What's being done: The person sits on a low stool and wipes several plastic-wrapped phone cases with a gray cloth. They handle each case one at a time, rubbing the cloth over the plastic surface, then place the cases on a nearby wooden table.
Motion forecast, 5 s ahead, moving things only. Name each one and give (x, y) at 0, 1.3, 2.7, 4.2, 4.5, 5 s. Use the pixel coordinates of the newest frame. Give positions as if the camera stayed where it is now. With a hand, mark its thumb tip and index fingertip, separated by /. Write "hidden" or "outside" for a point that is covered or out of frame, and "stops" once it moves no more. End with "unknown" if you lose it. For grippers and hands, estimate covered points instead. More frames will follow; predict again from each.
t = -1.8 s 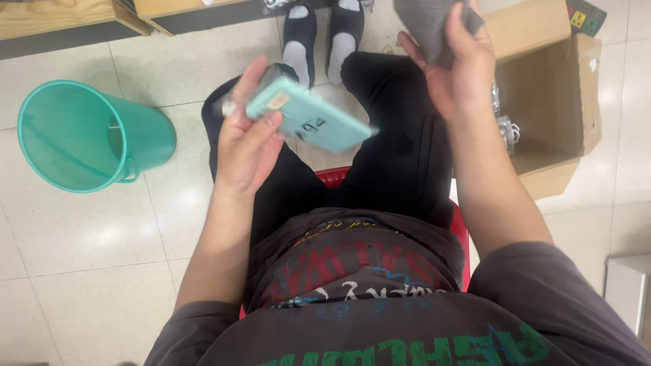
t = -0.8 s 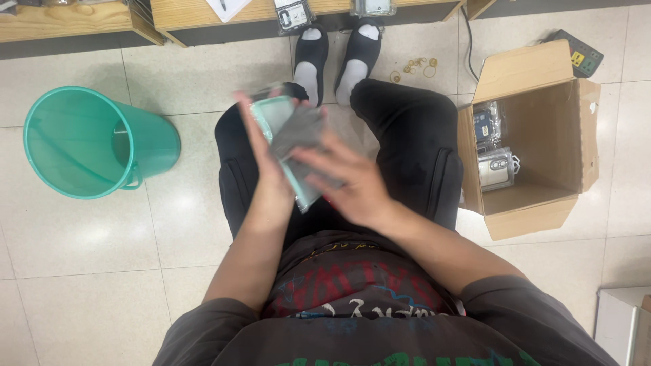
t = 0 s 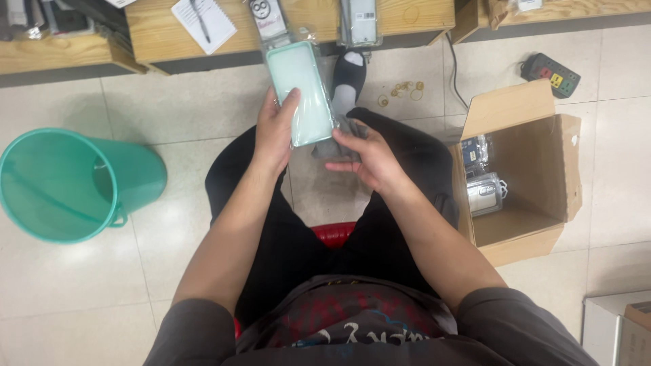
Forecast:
gray cloth: (340, 142) (389, 102) (352, 136) (294, 149) (320, 131) (305, 165)
wrapped mint green phone case: (300, 94) (349, 20) stops
wrapped clear phone case with pink writing: (267, 18) (274, 25) (285, 128) (287, 138) (295, 141) (276, 128)
left hand: (305, 92)/(286, 77) (280, 53)/(269, 61) (306, 157)/(303, 136) (263, 150)/(311, 140) (281, 151)/(317, 146) (249, 139)/(291, 122)
right hand: (338, 127)/(350, 122) (397, 91)/(409, 96) (362, 143)/(368, 127) (292, 203)/(283, 173) (317, 159)/(316, 129) (304, 214)/(300, 177)

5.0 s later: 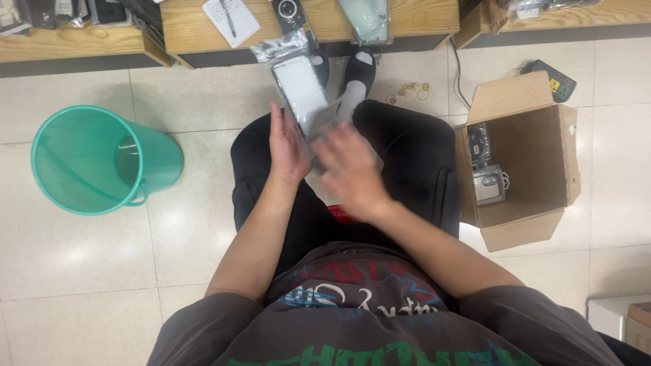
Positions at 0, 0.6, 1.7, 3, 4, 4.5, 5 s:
gray cloth: (328, 132) (327, 90) (328, 78) (382, 105) (339, 116) (347, 98) (319, 128)
wrapped clear phone case with pink writing: (303, 97) (320, 87) (325, 120) (322, 150) (320, 131) (342, 145) (340, 181)
left hand: (280, 104)/(317, 94) (281, 103)/(332, 95) (290, 116)/(327, 102) (323, 142)/(321, 112) (282, 112)/(324, 103) (302, 119)/(333, 113) (345, 147)/(350, 133)
right hand: (325, 178)/(322, 145) (301, 134)/(302, 98) (307, 122)/(307, 87) (411, 88)/(392, 92) (331, 142)/(340, 100) (352, 99)/(351, 83) (316, 146)/(310, 129)

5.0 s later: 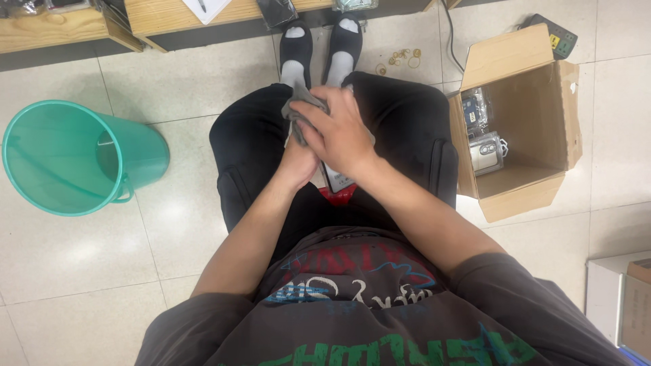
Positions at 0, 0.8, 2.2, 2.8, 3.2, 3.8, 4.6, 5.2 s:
gray cloth: (303, 107) (342, 83) (298, 81) (312, 64) (286, 130) (362, 58) (379, 103) (352, 107)
wrapped clear phone case with pink writing: (332, 163) (313, 130) (303, 113) (306, 115) (314, 94) (326, 121) (337, 118) (309, 101)
left hand: (334, 125)/(338, 110) (308, 105)/(303, 94) (254, 105)/(306, 79) (262, 109)/(302, 78) (257, 101)/(310, 83) (286, 105)/(294, 75) (331, 122)/(316, 88) (270, 107)/(318, 92)
right hand: (302, 127)/(294, 108) (362, 82)/(359, 81) (306, 134)/(289, 110) (312, 116)/(305, 80) (291, 157)/(279, 123) (375, 67)/(378, 47) (401, 84)/(375, 81) (362, 120)/(362, 93)

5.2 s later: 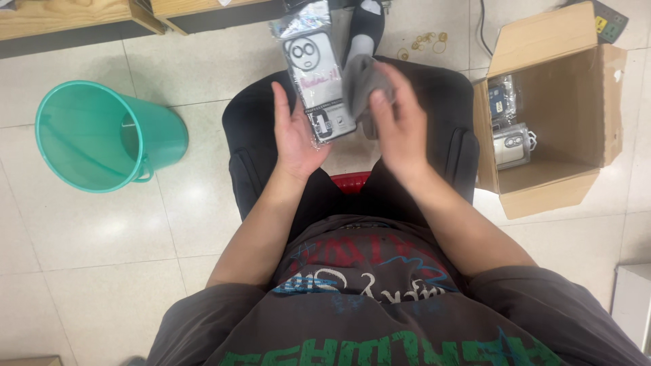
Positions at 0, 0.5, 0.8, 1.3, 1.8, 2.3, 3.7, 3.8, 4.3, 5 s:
gray cloth: (362, 89) (334, 50) (392, 52) (336, 53) (387, 62) (398, 66) (383, 64) (380, 54) (392, 65) (329, 70)
wrapped clear phone case with pink writing: (318, 83) (317, 86) (316, 75) (311, 83) (309, 79) (318, 83) (320, 86) (319, 86) (322, 89) (328, 99)
left hand: (278, 89)/(328, 73) (318, 100)/(331, 81) (313, 95)/(319, 70) (303, 94)/(327, 80) (298, 89)/(311, 75) (307, 91)/(317, 76) (311, 92)/(321, 81) (310, 92)/(320, 81) (314, 94)/(325, 86) (303, 102)/(350, 87)
right hand: (373, 103)/(374, 75) (330, 69)/(332, 32) (413, 43)/(407, 23) (330, 75)/(336, 38) (389, 61)/(404, 27) (426, 46)/(412, 35) (404, 59)/(395, 41) (401, 59)/(394, 33) (415, 21)/(407, 35) (318, 104)/(316, 53)

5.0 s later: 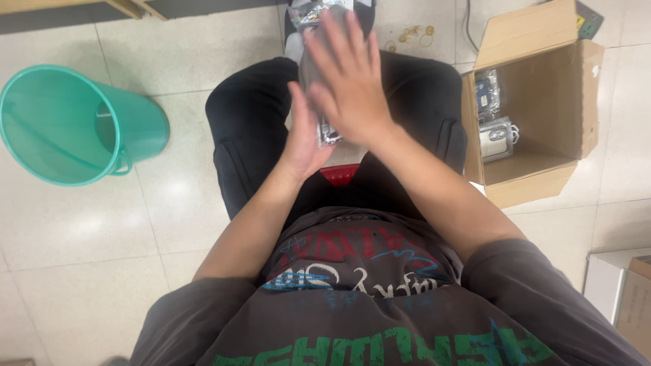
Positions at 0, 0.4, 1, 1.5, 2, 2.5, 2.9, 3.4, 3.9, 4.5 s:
gray cloth: (323, 56) (404, 41) (409, 49) (336, 75) (358, 83) (341, 116) (314, 119) (351, 43) (358, 103) outside
wrapped clear phone case with pink writing: (321, 86) (363, 97) (325, 107) (339, 127) (326, 106) (271, 77) (317, 98) (338, 120) (300, 62) outside
left hand: (296, 89)/(344, 75) (364, 131)/(358, 87) (332, 111)/(324, 91) (350, 143)/(354, 131) (326, 99)/(314, 79) (248, 62)/(255, 52) (306, 77)/(305, 57) (331, 114)/(344, 98) (297, 54)/(286, 44) (330, 50)/(333, 61)
right hand: (312, 91)/(310, 38) (403, 22)/(377, 21) (463, 44)/(422, 24) (346, 47)/(324, 71) (360, 69)/(338, 56) (349, 113)/(344, 105) (333, 139)/(331, 113) (369, 39)/(346, 46) (344, 100)/(348, 88) outside

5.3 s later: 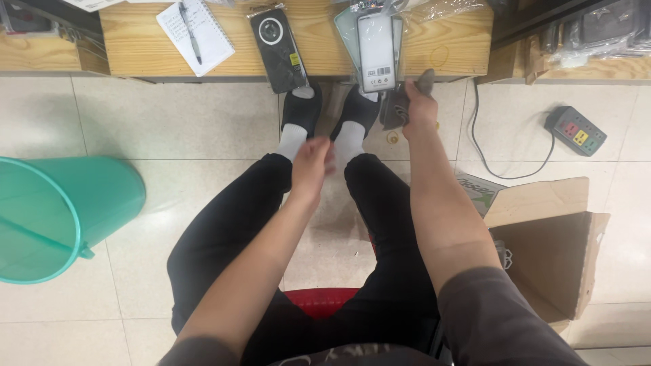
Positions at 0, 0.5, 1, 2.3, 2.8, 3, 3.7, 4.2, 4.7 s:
gray cloth: (401, 102) (411, 146) (402, 154) (404, 243) (308, 319) (342, 262) (413, 298) (375, 285) (369, 321)
wrapped black phone case with camera ring: (279, 49) (278, 40) (273, 67) outside outside outside (279, 307) (347, 327) (316, 364)
left hand: (331, 145)/(329, 146) (310, 70)/(254, 59) (289, 79)/(255, 58) (330, 350)/(341, 293) (281, 316)/(348, 307) (321, 312)/(359, 277) (274, 272)/(271, 228) (348, 293)/(348, 263) (319, 311)/(313, 267)
right hand: (409, 83)/(415, 94) (442, 128)/(420, 137) (431, 133)/(407, 138) (439, 243)/(393, 223) (296, 334)/(302, 296) (319, 279)/(342, 236) (459, 305)/(419, 258) (377, 309)/(391, 246) (398, 336)/(387, 285)

